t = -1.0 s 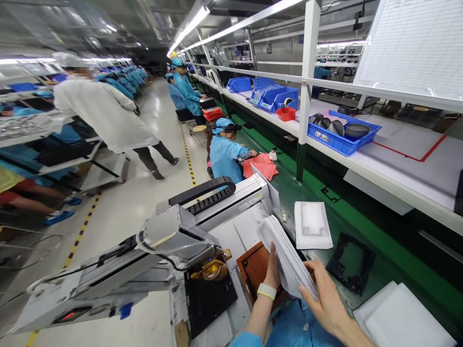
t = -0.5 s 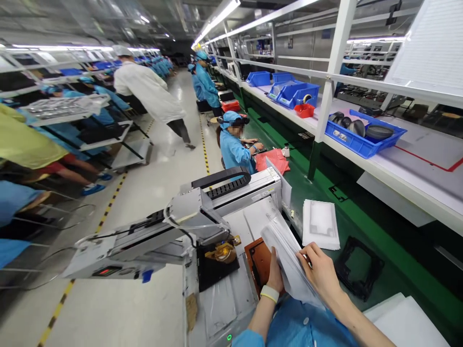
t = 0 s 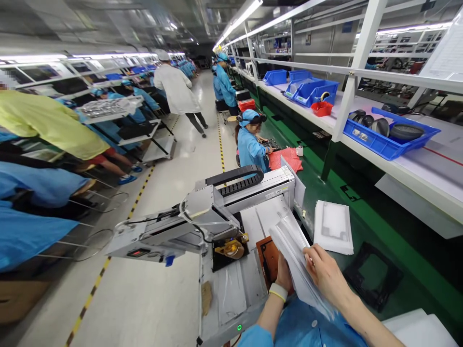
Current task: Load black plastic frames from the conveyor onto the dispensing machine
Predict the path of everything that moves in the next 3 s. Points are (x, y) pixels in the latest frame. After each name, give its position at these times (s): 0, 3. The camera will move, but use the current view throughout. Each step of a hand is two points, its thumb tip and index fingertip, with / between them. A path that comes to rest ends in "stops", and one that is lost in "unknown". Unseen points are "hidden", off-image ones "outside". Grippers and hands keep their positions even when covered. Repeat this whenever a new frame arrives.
stack of white translucent sheets: (300, 262) outside
black plastic frame with corner plates: (373, 275) (354, 274)
left hand: (285, 248)/(296, 245) (325, 256)/(315, 265)
right hand: (310, 261)/(303, 258) (362, 292)/(353, 285)

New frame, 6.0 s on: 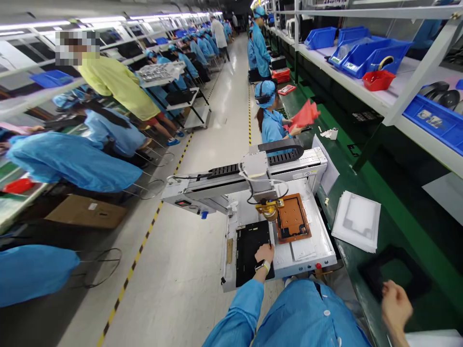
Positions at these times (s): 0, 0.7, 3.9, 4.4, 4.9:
thin black plastic frame: (255, 252) (215, 256) hidden hidden (241, 252)
left hand: (272, 246)/(270, 251) (223, 252)/(220, 265) unknown

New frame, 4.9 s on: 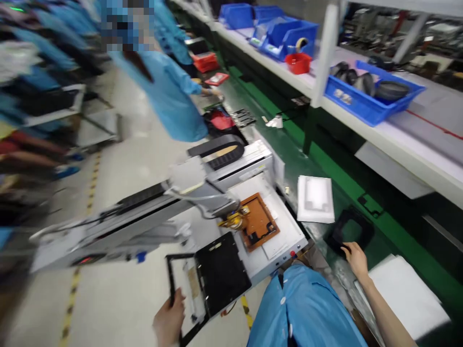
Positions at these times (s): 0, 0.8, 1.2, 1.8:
thin black plastic frame: (187, 294) (179, 286) (178, 286) (208, 272)
left hand: (181, 292)/(183, 302) (178, 285)/(187, 294) (173, 288)/(184, 296) (216, 264)/(220, 271)
right hand: (344, 247)/(344, 245) (240, 290)/(240, 288) (230, 292)/(229, 289) (249, 304)/(240, 294)

